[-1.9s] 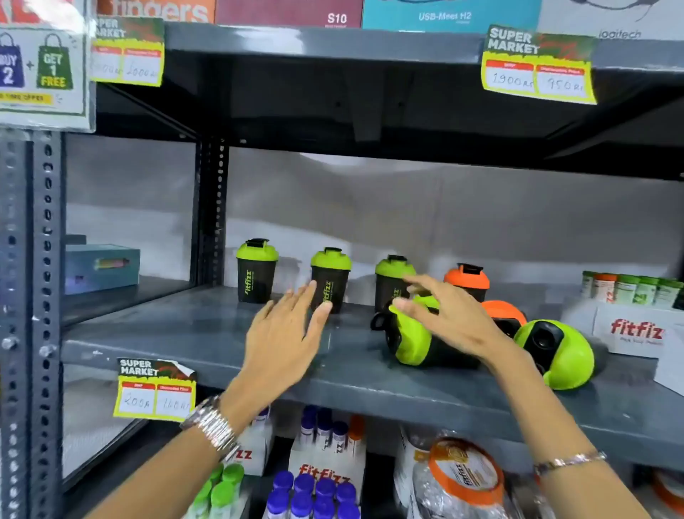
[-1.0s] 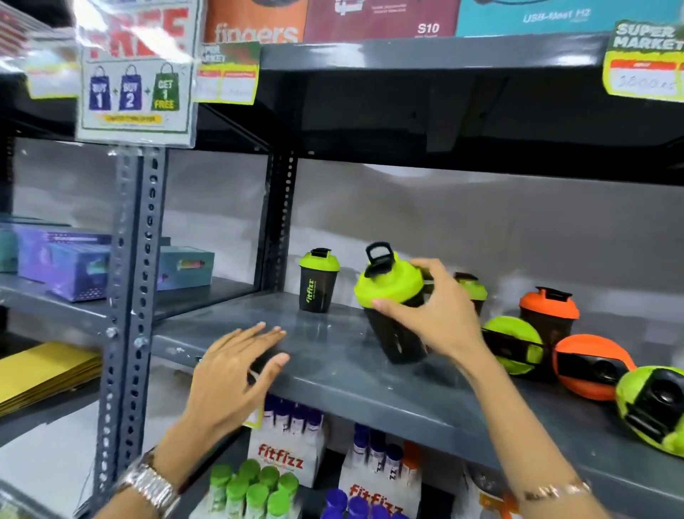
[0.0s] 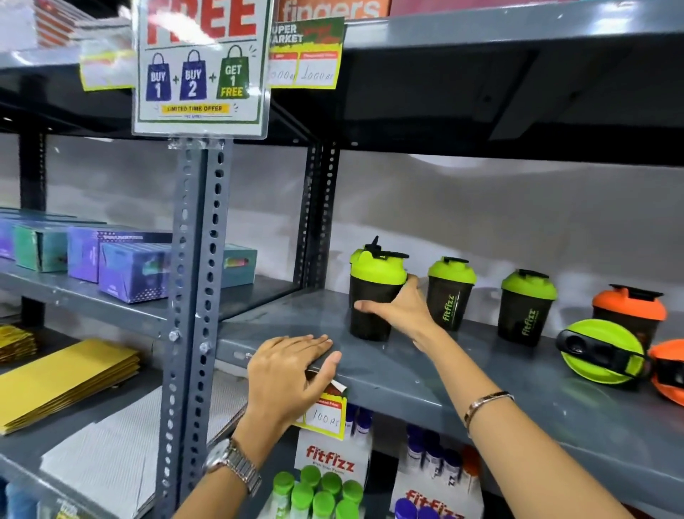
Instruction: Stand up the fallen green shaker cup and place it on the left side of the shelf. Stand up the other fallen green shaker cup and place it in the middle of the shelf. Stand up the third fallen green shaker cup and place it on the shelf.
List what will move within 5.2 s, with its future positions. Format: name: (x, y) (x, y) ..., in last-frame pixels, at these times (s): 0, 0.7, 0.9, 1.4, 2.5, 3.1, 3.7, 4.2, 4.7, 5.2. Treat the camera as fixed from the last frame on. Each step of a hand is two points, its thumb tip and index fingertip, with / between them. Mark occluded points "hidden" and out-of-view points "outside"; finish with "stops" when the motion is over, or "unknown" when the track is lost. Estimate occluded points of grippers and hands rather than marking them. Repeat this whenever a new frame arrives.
black shaker cup with green lid: (602, 351) (602, 351) (602, 351) (604, 355) (485, 319) (463, 312) stops
left hand: (335, 351)/(330, 349) (333, 349)/(330, 348) (331, 343)/(326, 348) (514, 417)/(472, 393) (473, 396)/(439, 379) (472, 397)/(439, 379) (471, 398)/(438, 378) (606, 450)/(560, 396) (637, 476)/(577, 427) (619, 471)/(563, 416)
right hand: (354, 304)/(399, 279) (352, 319)/(383, 296) (373, 316)/(411, 279) (582, 374)/(588, 309) (468, 305)/(516, 280) (436, 332)/(468, 309) (441, 349)/(468, 320) (623, 355)/(653, 297) outside outside

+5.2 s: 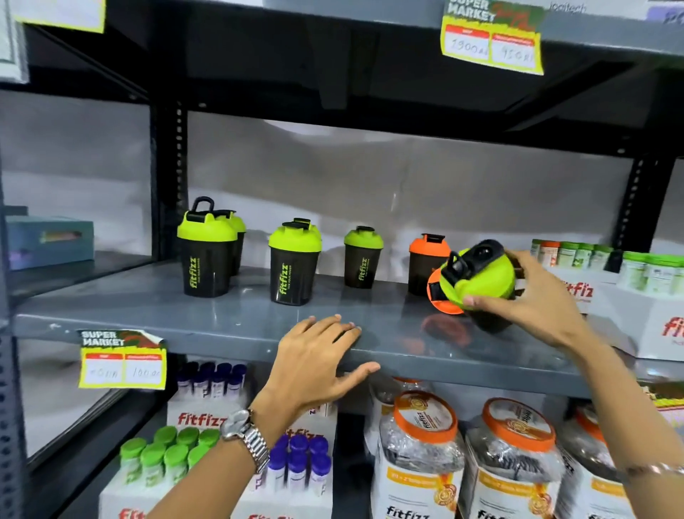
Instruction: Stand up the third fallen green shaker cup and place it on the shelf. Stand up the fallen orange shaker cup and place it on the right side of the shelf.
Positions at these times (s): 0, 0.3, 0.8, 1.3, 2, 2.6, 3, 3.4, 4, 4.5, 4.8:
black shaker cup with green lid: (483, 285) (385, 268) (370, 272) stops
black shaker cup with orange lid: (440, 292) (440, 292) (440, 292) (440, 292) (440, 292) (459, 281) (451, 281) stops
left hand: (376, 358)/(353, 330) (342, 351)/(322, 328) (342, 350)/(323, 329) (341, 350)/(323, 329) (352, 349)/(337, 318) (388, 355)/(369, 334) (388, 354)/(369, 336) (389, 355)/(370, 336) (387, 355)/(369, 338) (394, 345)/(377, 321) (393, 304)/(341, 267)
right hand: (464, 305)/(487, 258) (378, 246)/(386, 248) (346, 279)/(391, 260) (349, 291)/(383, 270) (417, 273)/(449, 241) (445, 288)/(464, 258) (449, 241)/(462, 246) (437, 286)/(476, 271) (428, 302)/(462, 286) (423, 310)/(462, 291) (427, 301)/(462, 285)

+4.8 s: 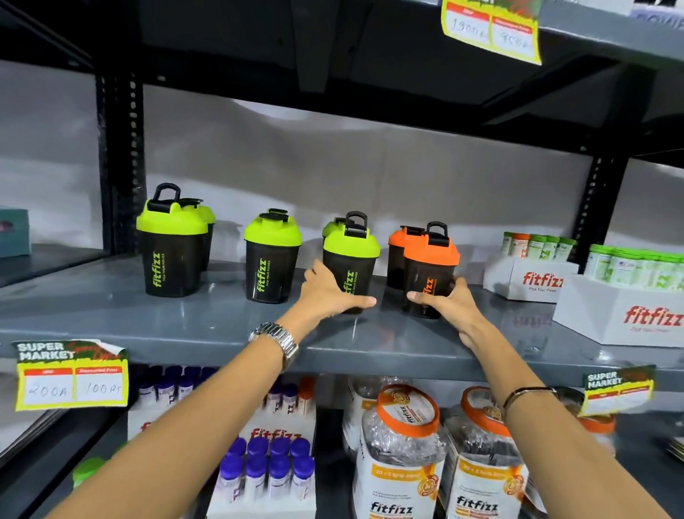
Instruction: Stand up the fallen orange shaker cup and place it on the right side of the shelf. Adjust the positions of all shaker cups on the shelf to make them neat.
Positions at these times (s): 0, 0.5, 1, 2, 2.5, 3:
left hand: (377, 299)/(320, 262) (363, 296)/(325, 267) (364, 300)/(314, 261) (186, 285)/(158, 253) (167, 279)/(145, 247) (170, 281)/(147, 245)
right hand: (409, 295)/(441, 279) (415, 294)/(439, 279) (412, 285)/(449, 281) (244, 290)/(283, 272) (237, 285)/(277, 270) (239, 286)/(279, 271)

